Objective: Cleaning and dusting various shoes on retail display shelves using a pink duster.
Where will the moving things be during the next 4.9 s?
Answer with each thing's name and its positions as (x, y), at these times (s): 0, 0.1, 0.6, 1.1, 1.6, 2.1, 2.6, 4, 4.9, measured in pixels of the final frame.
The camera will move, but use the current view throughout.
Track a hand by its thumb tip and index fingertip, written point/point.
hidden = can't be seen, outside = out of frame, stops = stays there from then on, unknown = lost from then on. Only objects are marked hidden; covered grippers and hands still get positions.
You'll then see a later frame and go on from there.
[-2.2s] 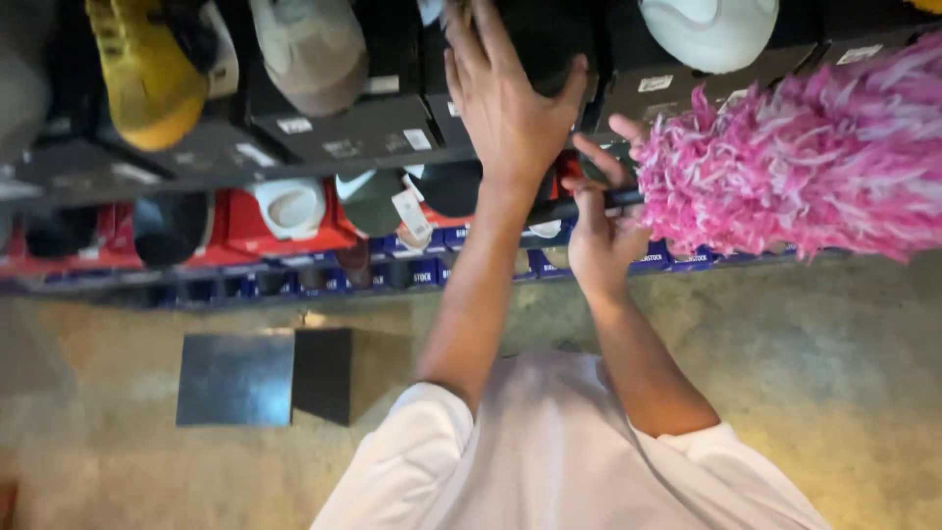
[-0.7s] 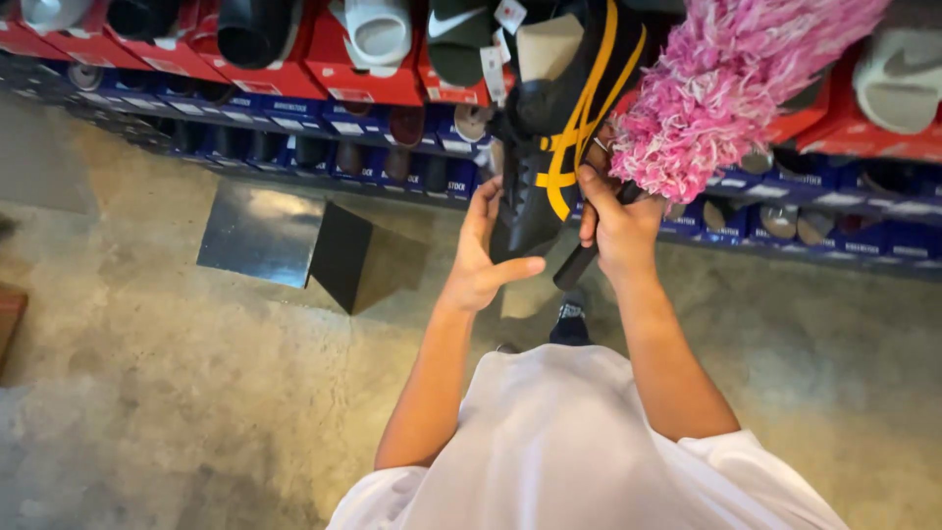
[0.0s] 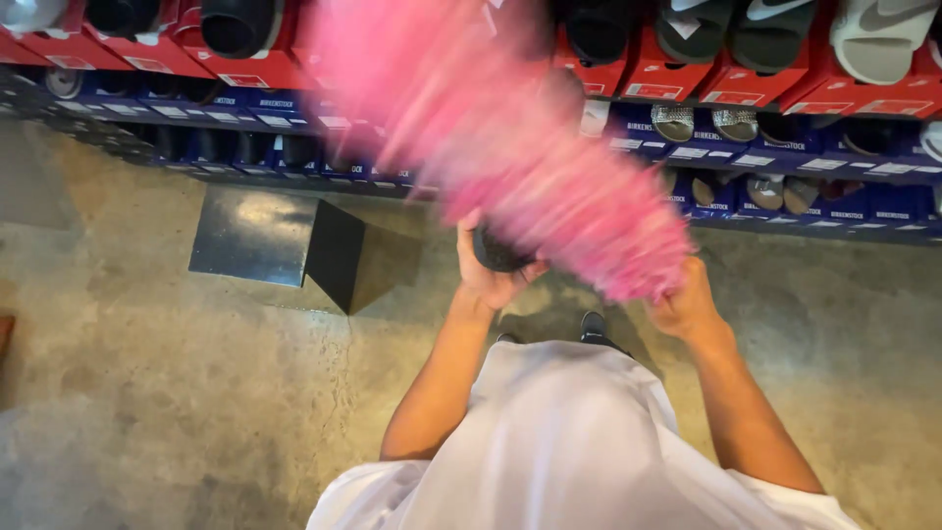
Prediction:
pink fluffy duster: (508, 169) (512, 232) (554, 225) (570, 166) (540, 179) (608, 167) (668, 195) (702, 366) (739, 387)
black sneaker with yellow stripes: (515, 206) (549, 153) (553, 120) (554, 127) (528, 151) (599, 213) (605, 243) (641, 387) (666, 386)
left hand: (479, 215)/(541, 201) (489, 217)/(541, 198) (554, 215)/(569, 201) (605, 231)/(553, 191) (547, 224)/(532, 198) (611, 234)/(596, 197) (580, 226)/(601, 214) (652, 426)/(682, 343) (640, 410)/(676, 368)
right hand: (638, 279)/(632, 272) (652, 270)/(656, 253) (699, 245)/(712, 241) (700, 231)/(698, 223) (675, 258)/(676, 253) (721, 296)/(717, 287) (716, 339)/(714, 326) (650, 528)/(646, 522) (653, 525)/outside

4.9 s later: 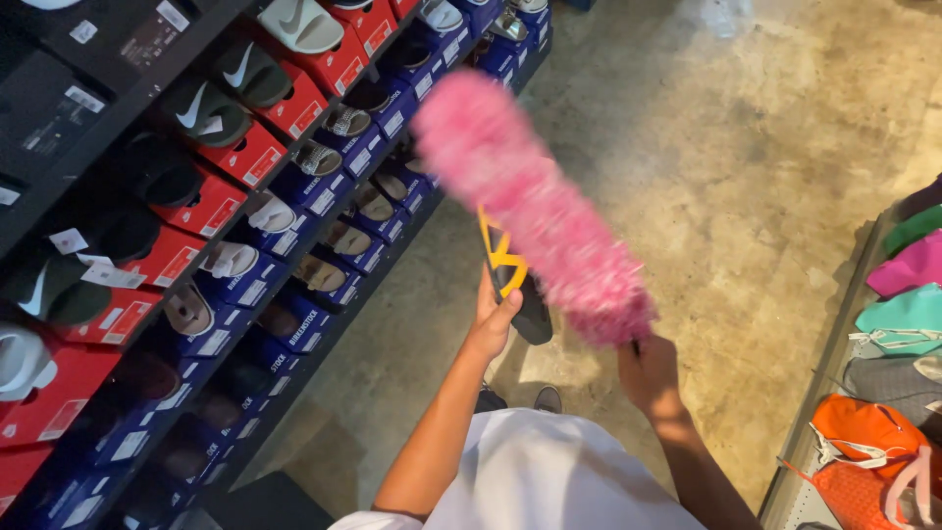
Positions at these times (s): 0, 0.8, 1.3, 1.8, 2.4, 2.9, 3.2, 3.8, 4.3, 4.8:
pink fluffy duster: (542, 218) (518, 175) (508, 168) (486, 176) (511, 236) (580, 158) (539, 179) (515, 199) (521, 141) (493, 156)
black sneaker with yellow stripes: (509, 265) (473, 249) (432, 244) (451, 240) (518, 206) (500, 195) (472, 187) (513, 251) (469, 228) (471, 234)
left hand: (514, 292)/(504, 251) (451, 284)/(477, 275) (399, 273)/(435, 263) (447, 284)/(444, 241) (516, 258)/(518, 239) (510, 218)/(506, 199) (507, 204)/(497, 186) (480, 224)/(478, 204) (424, 224)/(475, 210) (435, 216)/(456, 217)
right hand: (618, 334)/(625, 350) (592, 299)/(598, 301) (554, 293)/(560, 300) (570, 302)/(568, 298) (635, 301)/(637, 297) (657, 266)/(661, 278) (660, 268)/(667, 277) (649, 278)/(650, 278) (605, 260)/(603, 267) (595, 278)/(583, 284)

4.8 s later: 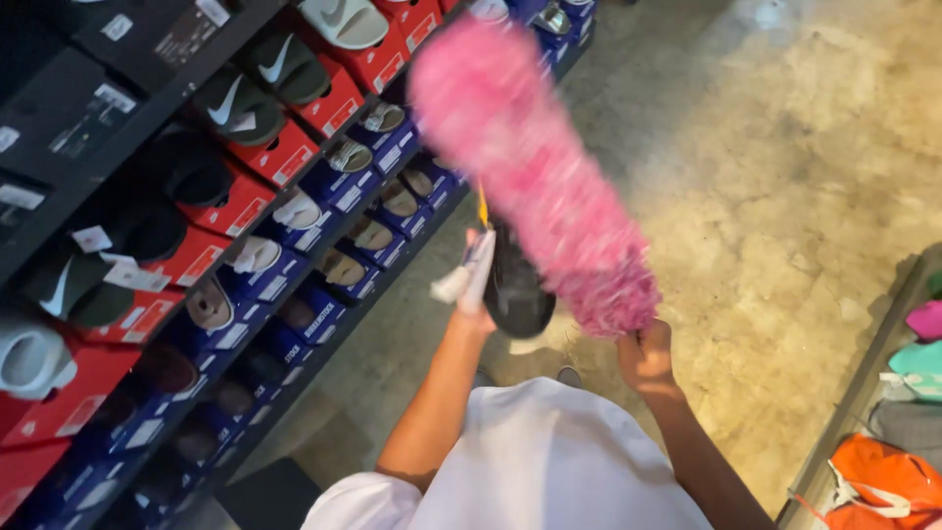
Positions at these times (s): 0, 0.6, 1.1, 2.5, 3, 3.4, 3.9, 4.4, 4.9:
pink fluffy duster: (542, 184) (567, 194) (539, 222) (553, 234) (564, 211) (559, 231) (582, 234) (558, 253) (530, 244)
black sneaker with yellow stripes: (515, 265) (516, 271) (525, 247) (528, 291) (526, 287) (529, 280) (533, 267) (549, 224) (538, 194)
left hand: (479, 243)/(501, 248) (467, 239)/(498, 234) (534, 258)/(534, 225) (482, 245)/(520, 233) (491, 256)/(518, 237) (496, 242)/(526, 255) (500, 241)/(528, 245) (498, 234)/(531, 228) (520, 257)/(517, 229)
right hand: (639, 319)/(626, 324) (612, 353)/(609, 336) (622, 352)/(626, 372) (642, 360)/(630, 362) (662, 326)/(655, 326) (641, 342)/(634, 339) (644, 354)/(647, 354) (665, 360)/(664, 359) (648, 341)/(645, 331)

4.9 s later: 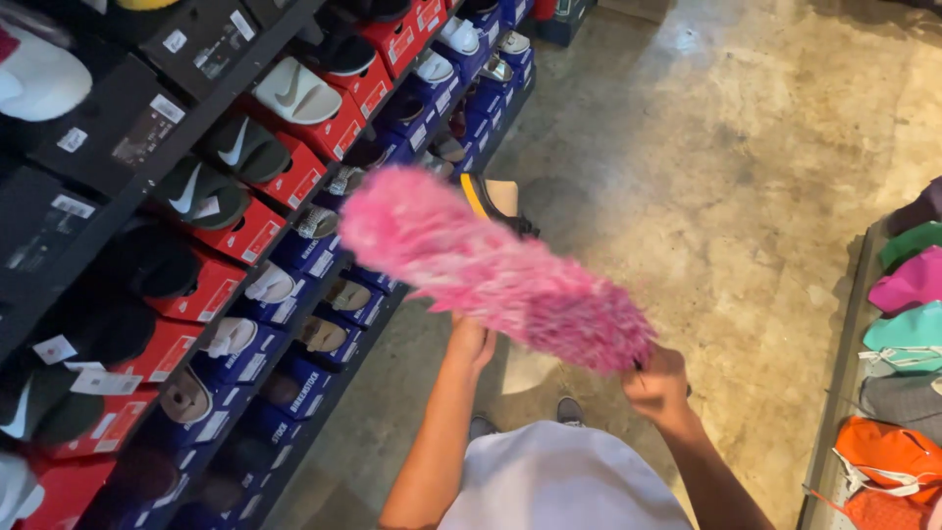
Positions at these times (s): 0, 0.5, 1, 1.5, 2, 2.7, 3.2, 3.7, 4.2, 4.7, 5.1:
pink fluffy duster: (500, 277) (536, 219) (509, 251) (504, 129) (331, 105) (228, 51) (191, 69) (172, 84) (232, 97) (303, 132) (277, 77)
black sneaker with yellow stripes: (500, 228) (523, 275) (444, 266) (372, 289) (143, 256) outside outside outside outside stops
left hand: (493, 291)/(486, 265) (527, 301)/(511, 266) (478, 279)/(454, 260) (346, 325)/(370, 286) (183, 304)/(214, 274) (116, 193)/(27, 220) (49, 201)/outside outside outside (58, 202)/outside (2, 184)/outside
right hand: (628, 353)/(623, 344) (650, 321)/(652, 330) (629, 320)/(637, 327) (512, 316)/(513, 308) (315, 306)/(331, 277) (143, 176)/(186, 153) (97, 198)/(128, 167) (72, 205)/(107, 180) (139, 211)/(154, 199) (175, 197)/(193, 191) (138, 192)/(154, 151)

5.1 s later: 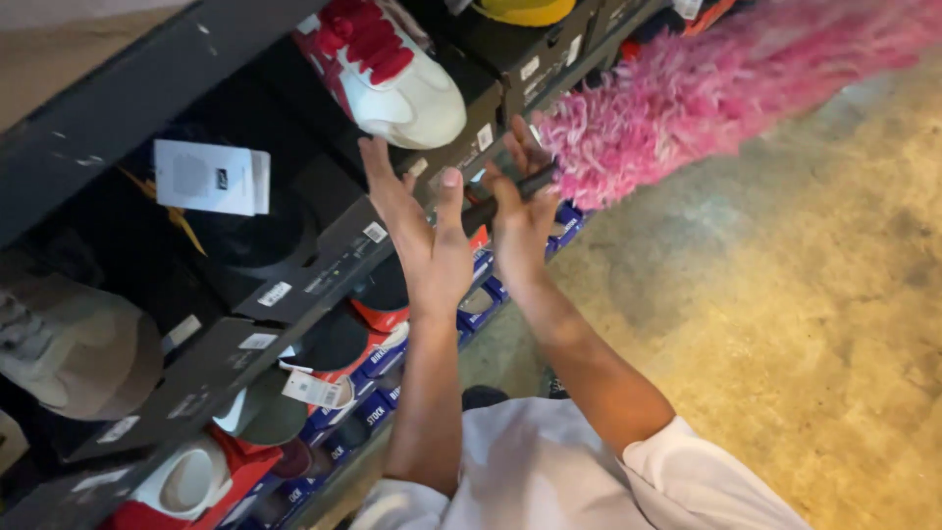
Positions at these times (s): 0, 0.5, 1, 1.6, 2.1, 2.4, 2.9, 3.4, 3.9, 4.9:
pink fluffy duster: (721, 91) (609, 87) (624, 115) (922, 275) outside (830, 231) (702, 275) (776, 219) (815, 221) (689, 243)
white sneaker with red stripes and laces: (380, 66) (410, 82) (385, 108) (554, 149) (720, 221) (775, 249) (808, 232) (731, 235) (703, 207) (631, 246)
left hand: (454, 174)/(373, 139) (429, 178)/(411, 126) (383, 205)/(382, 147) (575, 232)/(571, 184) (663, 258)/(660, 225) (682, 244)/(723, 242) (698, 258)/(702, 233) (686, 238)/(687, 199) (657, 220)/(666, 194) (592, 223)/(618, 235)
right hand: (498, 178)/(519, 136) (483, 133)/(498, 104) (495, 143)/(512, 122) (658, 267)/(675, 239) (759, 393)/(772, 367) (763, 435)/(757, 433) (763, 433)/(766, 428) (772, 387)/(772, 406) (715, 391)/(706, 403) (664, 402)/(664, 387)

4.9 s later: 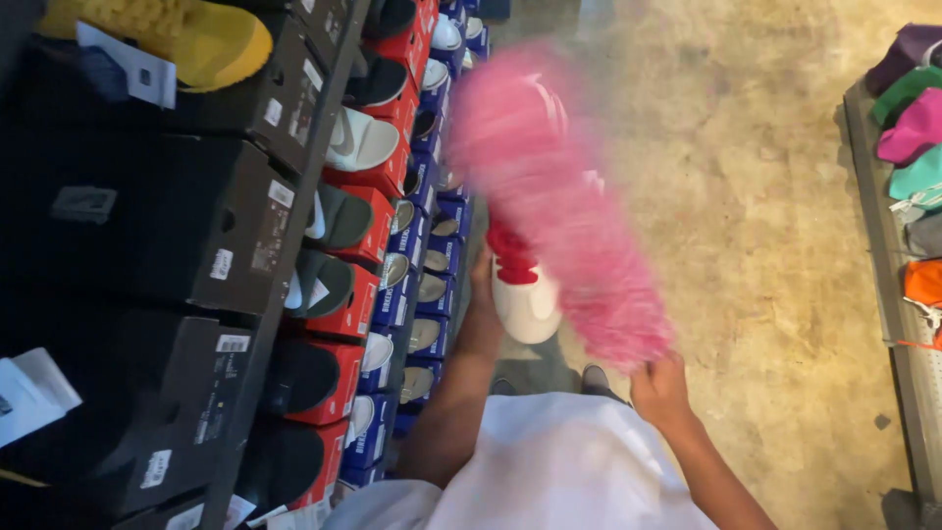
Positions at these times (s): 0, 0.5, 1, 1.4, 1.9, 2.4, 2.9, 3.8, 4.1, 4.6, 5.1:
pink fluffy duster: (567, 218) (621, 191) (602, 212) (597, 215) (639, 204) (599, 234) (591, 221) (578, 235) (661, 195) (653, 203) (585, 294)
white sneaker with red stripes and laces: (523, 250) (532, 235) (544, 253) (561, 276) (577, 253) (540, 243) (543, 231) (557, 223) (562, 220) (557, 224) (579, 205)
left hand: (483, 247)/(510, 243) (491, 243)/(543, 225) (503, 257)/(564, 273) (516, 234)/(578, 226) (584, 295)/(583, 241) (587, 256)/(556, 213) (586, 238)/(544, 201) (577, 242)/(534, 202) (587, 250)/(537, 191) (582, 251)/(535, 192) (586, 246)/(557, 206)
right hand: (635, 359)/(626, 346) (670, 351)/(662, 365) (680, 340)/(664, 341) (693, 341)/(678, 331) (700, 341)/(696, 363) (692, 368)/(679, 364) (678, 359)/(677, 365) (684, 361)/(679, 367) (705, 360)/(695, 372) (698, 364)/(683, 345) (682, 356)/(669, 341)

